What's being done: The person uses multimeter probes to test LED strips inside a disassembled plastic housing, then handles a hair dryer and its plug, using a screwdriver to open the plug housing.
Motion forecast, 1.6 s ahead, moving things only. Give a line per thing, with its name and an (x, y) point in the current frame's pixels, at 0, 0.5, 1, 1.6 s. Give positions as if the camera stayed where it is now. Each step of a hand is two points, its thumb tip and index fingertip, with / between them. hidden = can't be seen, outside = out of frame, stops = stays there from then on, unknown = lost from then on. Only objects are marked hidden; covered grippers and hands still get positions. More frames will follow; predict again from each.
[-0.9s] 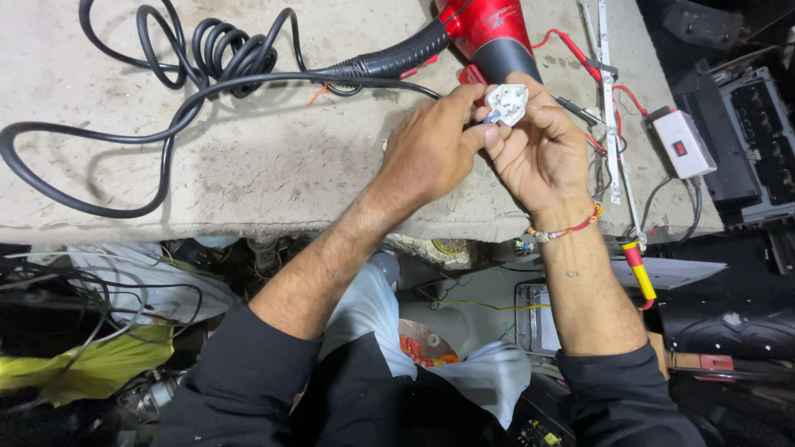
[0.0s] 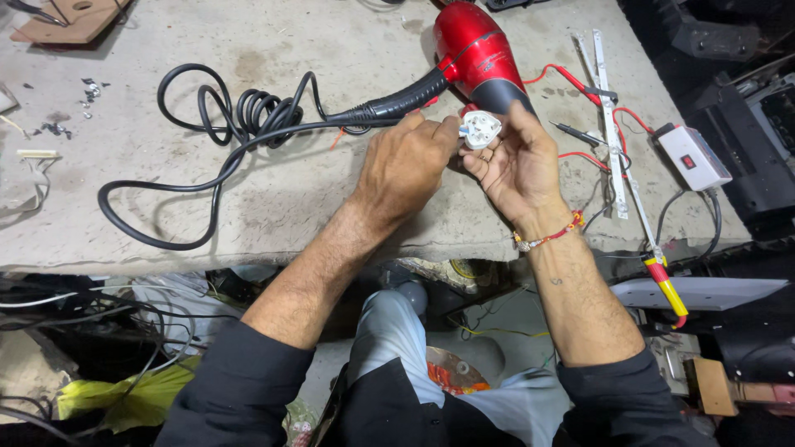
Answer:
white electrical plug on black cord: (479, 129) (466, 149) (476, 137) (427, 158)
left hand: (444, 145)/(451, 125) (449, 161)/(444, 146) (458, 161)/(451, 135) (442, 183)/(442, 138)
right hand: (514, 107)/(477, 113) (484, 133)/(464, 136) (504, 127)/(477, 124) (528, 132)/(540, 132)

